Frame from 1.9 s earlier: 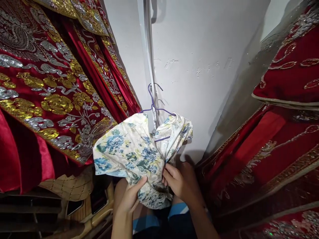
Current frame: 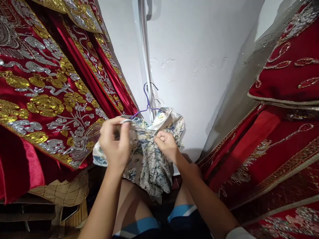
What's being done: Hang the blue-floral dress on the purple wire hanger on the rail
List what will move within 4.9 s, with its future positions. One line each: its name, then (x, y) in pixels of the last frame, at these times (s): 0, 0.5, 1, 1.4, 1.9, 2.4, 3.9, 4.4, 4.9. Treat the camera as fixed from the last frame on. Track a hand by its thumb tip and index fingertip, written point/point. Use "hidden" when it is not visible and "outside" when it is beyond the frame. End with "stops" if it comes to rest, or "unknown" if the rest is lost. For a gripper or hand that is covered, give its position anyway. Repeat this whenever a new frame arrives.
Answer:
blue-floral dress: (147, 151) (162, 160) (166, 177) (167, 174) (153, 158) (159, 161) (161, 143) (122, 195) (153, 149)
purple wire hanger: (149, 112) (149, 112) (149, 112) (149, 112) (149, 112) (149, 112) (143, 101) (114, 154) (157, 104)
left hand: (126, 122)/(125, 120) (133, 155)/(133, 158) (166, 154)/(166, 146) (160, 188)/(157, 187) (123, 152)/(120, 153) (127, 143)/(123, 144) (126, 123)/(123, 125) unknown
right hand: (154, 139)/(160, 143) (168, 156)/(170, 163) (168, 147)/(155, 160) (169, 155)/(172, 155) (171, 132)/(168, 133) (179, 136)/(182, 137) (202, 100)/(191, 104) (165, 140)/(161, 141) (203, 117)/(196, 120)

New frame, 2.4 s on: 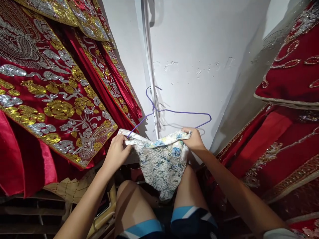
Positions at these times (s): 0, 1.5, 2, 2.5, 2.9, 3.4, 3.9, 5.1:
blue-floral dress: (162, 163) (164, 145) (126, 195) (156, 151) (157, 162) (152, 159) (152, 152) (159, 156)
purple wire hanger: (159, 118) (145, 104) (119, 155) (159, 107) (157, 118) stops
left hand: (131, 145)/(127, 145) (130, 125)/(127, 127) unknown
right hand: (182, 138)/(185, 139) (205, 102)/(194, 106) (168, 142)/(164, 143) (206, 118)/(200, 122) (210, 139)/(204, 138) (160, 167)/(161, 177) (164, 146)/(162, 152) (159, 165)/(158, 171)

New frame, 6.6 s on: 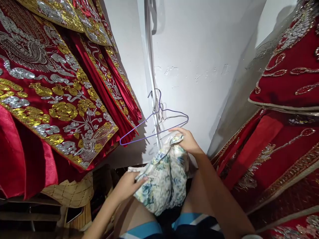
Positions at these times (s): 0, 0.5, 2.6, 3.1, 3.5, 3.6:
blue-floral dress: (163, 176) (155, 164) hidden hidden (148, 162) (148, 160)
left hand: (148, 178)/(142, 185) (132, 150)/(127, 156) unknown
right hand: (173, 144)/(167, 136) (182, 138)/(184, 141) (220, 178)/(211, 185) (193, 173)/(187, 182) (167, 170)/(169, 177) (163, 169)/(166, 180)

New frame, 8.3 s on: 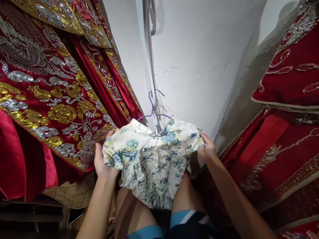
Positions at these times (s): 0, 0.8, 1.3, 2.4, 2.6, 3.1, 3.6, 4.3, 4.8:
blue-floral dress: (156, 159) (135, 194) (157, 151) (153, 160) (153, 162) (155, 155) (155, 154) (161, 159) (159, 162)
purple wire hanger: (155, 119) (133, 171) (165, 110) (159, 121) stops
left hand: (99, 138)/(116, 130) (153, 140)/(159, 150) (131, 162)/(144, 155) (162, 182)/(159, 173) (157, 179)/(153, 173) (167, 182)/(166, 178) (169, 186)/(174, 187) (155, 123)/(156, 125) unknown
right hand: (199, 127)/(194, 128) (174, 156)/(177, 167) (203, 120)/(201, 126) (166, 176)/(172, 182) (169, 178)/(174, 187) (164, 183)/(167, 190) (167, 130)/(167, 136) (161, 136)/(165, 142) (163, 169)/(167, 177)

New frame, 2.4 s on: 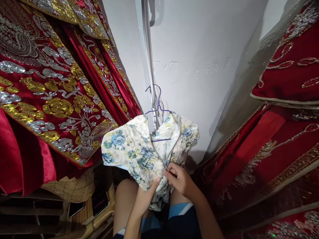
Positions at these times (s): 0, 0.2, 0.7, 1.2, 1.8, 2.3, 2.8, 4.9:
blue-floral dress: (151, 156) (152, 158) (153, 151) (153, 150) (160, 155) (158, 158) (175, 188) (167, 156)
left hand: (160, 178)/(158, 169) (156, 174)/(151, 168) (165, 177)/(164, 174) (167, 181)/(172, 182) (154, 119)/(155, 122) unknown
right hand: (165, 171)/(170, 177) (167, 174)/(172, 182) (162, 178)/(165, 185) (165, 126)/(166, 132) (160, 133)/(164, 139) (161, 164)/(165, 172) unknown

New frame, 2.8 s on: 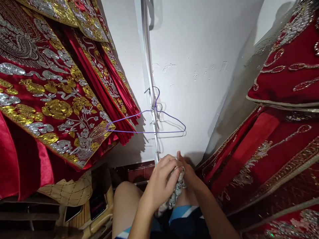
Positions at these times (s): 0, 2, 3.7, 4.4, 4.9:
blue-floral dress: (174, 189) (166, 157) hidden (147, 163) (149, 156)
left hand: (177, 165)/(181, 170) (128, 123)/(129, 125) unknown

